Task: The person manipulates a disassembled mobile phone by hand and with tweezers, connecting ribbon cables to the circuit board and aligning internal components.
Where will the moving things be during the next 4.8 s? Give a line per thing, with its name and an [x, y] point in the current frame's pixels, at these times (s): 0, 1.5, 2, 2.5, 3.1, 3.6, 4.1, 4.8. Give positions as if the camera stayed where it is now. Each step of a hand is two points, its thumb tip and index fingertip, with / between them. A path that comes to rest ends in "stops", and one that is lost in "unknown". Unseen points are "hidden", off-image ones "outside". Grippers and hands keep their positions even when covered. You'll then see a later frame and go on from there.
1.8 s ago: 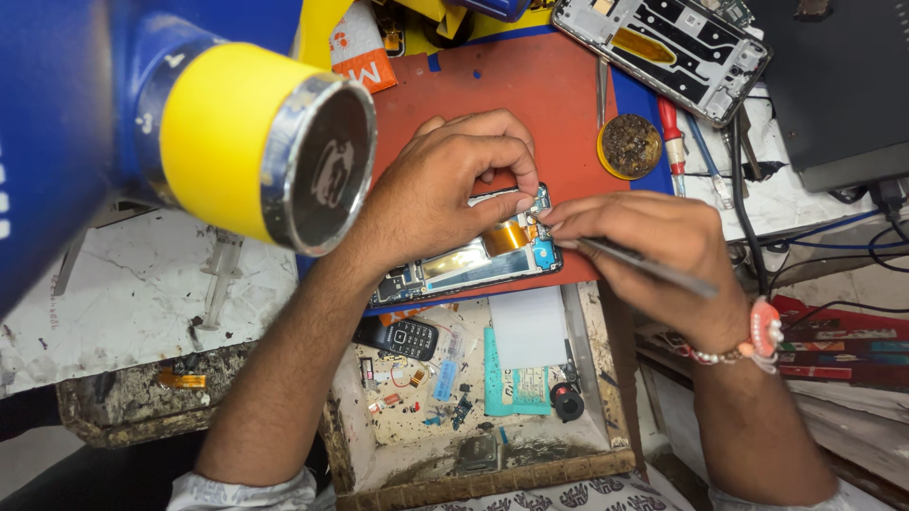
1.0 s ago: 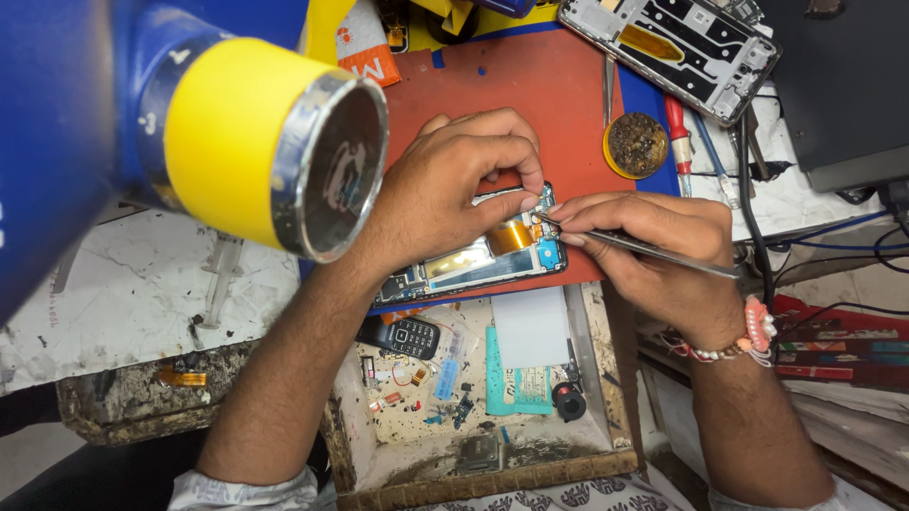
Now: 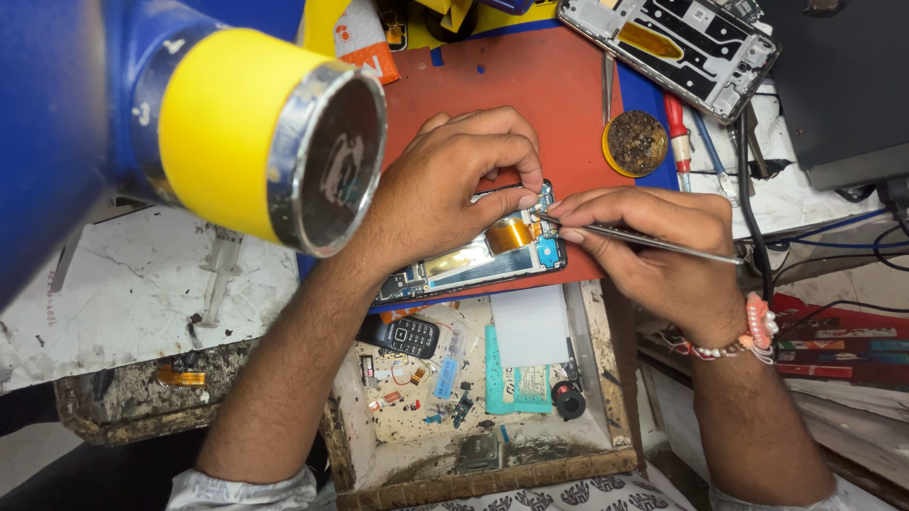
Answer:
metal tweezers: [639, 240] [639, 238] [642, 227] [641, 227] [640, 218] [644, 215] [641, 216] [678, 184]
left hand: [537, 208]/[525, 192] [535, 206]/[524, 189] [535, 203]/[523, 187] [535, 206]/[526, 188] [537, 206]/[530, 187] [537, 205]/[529, 189] [535, 206]/[530, 190] [523, 172]/[533, 164]
right hand: [570, 230]/[569, 218] [568, 228]/[570, 216] [568, 225]/[575, 211] [560, 223]/[578, 202] [560, 224]/[572, 203] [563, 222]/[575, 202] [557, 228]/[569, 208] [598, 185]/[605, 175]

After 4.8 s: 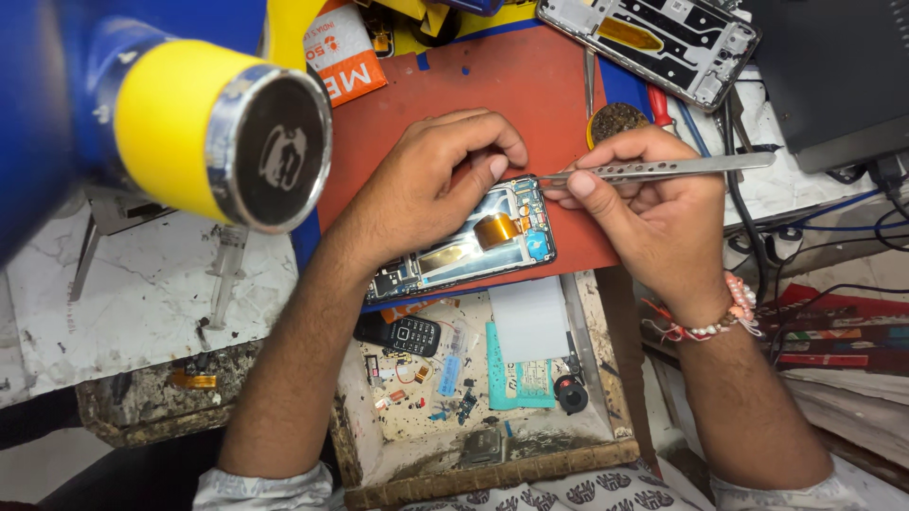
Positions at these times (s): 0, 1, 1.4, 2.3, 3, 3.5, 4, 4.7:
metal tweezers: [656, 169] [611, 197] [603, 202] [754, 164] [568, 232] [569, 238] [560, 250] [575, 224]
left hand: [505, 167]/[513, 158] [482, 201]/[481, 189] [486, 193]/[490, 179] [495, 181]/[491, 172] stops
right hand: [579, 175]/[585, 166] [548, 209]/[547, 185] [546, 212]/[541, 191] [657, 172]/[626, 183] [558, 237]/[506, 187] [559, 238]/[502, 187] [559, 242]/[510, 194] [558, 247]/[519, 193]

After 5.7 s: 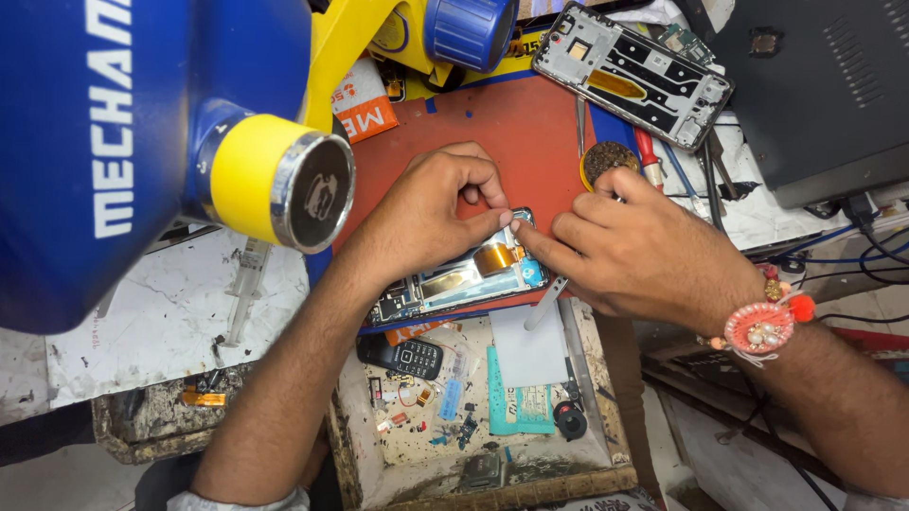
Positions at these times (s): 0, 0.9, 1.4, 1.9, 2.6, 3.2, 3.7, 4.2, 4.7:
metal tweezers: [568, 270] [571, 262] [673, 268] [627, 240] [618, 242] [610, 242] [613, 241] [606, 265] [659, 217]
right hand: [566, 280]/[523, 226] [564, 270]/[520, 228] [675, 245]/[598, 246] [570, 244]/[568, 231] [562, 243]/[560, 230] [557, 245]/[555, 234] [558, 248]/[555, 239] [564, 258]/[553, 252] [638, 262]/[712, 165]

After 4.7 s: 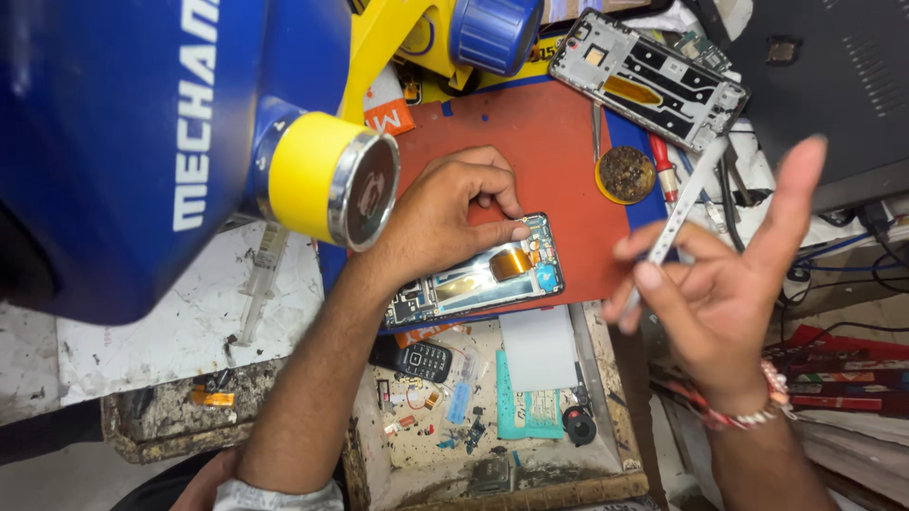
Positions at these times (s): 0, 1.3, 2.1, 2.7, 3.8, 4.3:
metal tweezers: [676, 220] [622, 227] [632, 225] [622, 244] [620, 257] [707, 225]
left hand: [526, 237]/[507, 223] [524, 240]/[506, 223] [526, 236]/[508, 221] [526, 234]/[509, 221] [524, 231]/[509, 220] [514, 217]/[519, 209]
right hand: [655, 265]/[729, 169] [570, 240]/[564, 233] [572, 237]/[565, 228] [567, 243]/[564, 237] [560, 252]/[561, 245] [648, 214]/[640, 216]

